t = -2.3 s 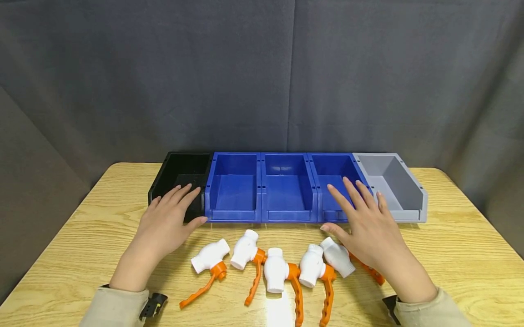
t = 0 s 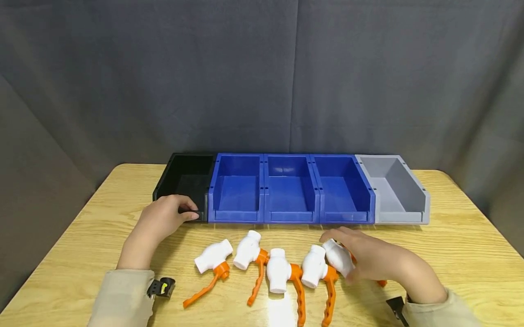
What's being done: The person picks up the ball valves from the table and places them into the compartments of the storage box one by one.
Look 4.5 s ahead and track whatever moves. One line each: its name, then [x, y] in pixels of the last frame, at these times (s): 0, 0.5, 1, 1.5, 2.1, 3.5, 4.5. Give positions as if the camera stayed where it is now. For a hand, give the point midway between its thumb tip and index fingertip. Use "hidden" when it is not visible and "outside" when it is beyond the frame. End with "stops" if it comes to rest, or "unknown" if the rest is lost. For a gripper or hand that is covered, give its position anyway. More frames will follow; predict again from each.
white ball valve with orange handle: [340, 259] [339, 259] [338, 260] [339, 260] [347, 244] [396, 189] [382, 178]
right hand: [329, 258] [329, 260] [328, 259] [330, 259] [334, 239] [381, 187] [371, 178]

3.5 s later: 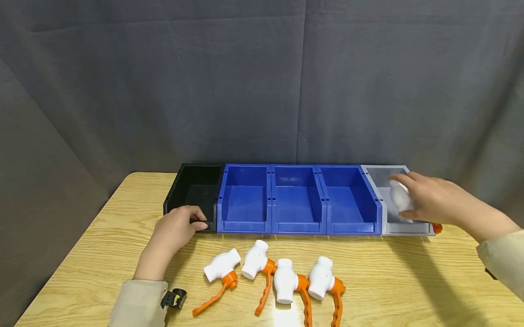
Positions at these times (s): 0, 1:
white ball valve with orange handle: [402, 199] [388, 187]
right hand: [388, 197] [377, 187]

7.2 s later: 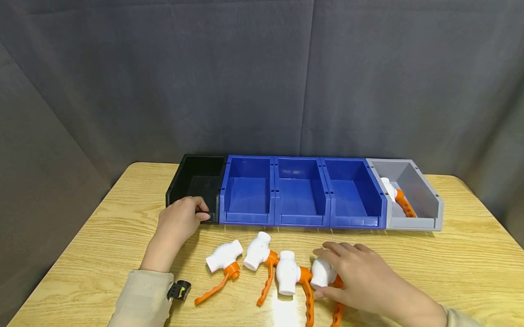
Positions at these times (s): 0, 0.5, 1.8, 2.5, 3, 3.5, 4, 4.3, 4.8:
white ball valve with orange handle: [324, 272] [324, 272] [328, 261] [344, 236] [347, 217] [352, 204] [354, 192] [353, 187] [352, 180]
right hand: [311, 265] [310, 270] [317, 260] [331, 236] [335, 219] [341, 208] [343, 195] [342, 190] [342, 183]

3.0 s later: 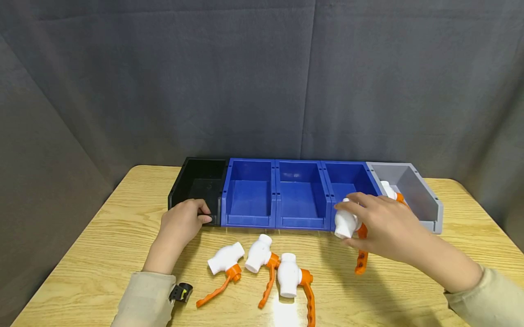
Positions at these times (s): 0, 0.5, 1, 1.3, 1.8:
white ball valve with orange handle: [348, 220] [353, 206] [354, 195] [354, 189] [352, 182]
right hand: [336, 222] [341, 210] [343, 198] [343, 192] [342, 185]

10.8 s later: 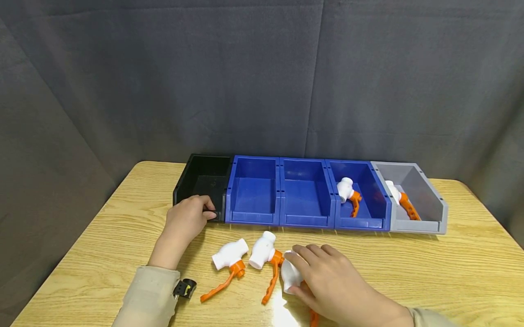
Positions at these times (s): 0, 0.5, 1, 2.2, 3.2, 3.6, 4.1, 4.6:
white ball valve with orange handle: [292, 273] [291, 274] [291, 275] [295, 272] [298, 243] [304, 229] [302, 210] [301, 199]
right hand: [287, 266] [284, 264] [283, 264] [287, 264] [291, 237] [296, 223] [296, 208] [295, 198]

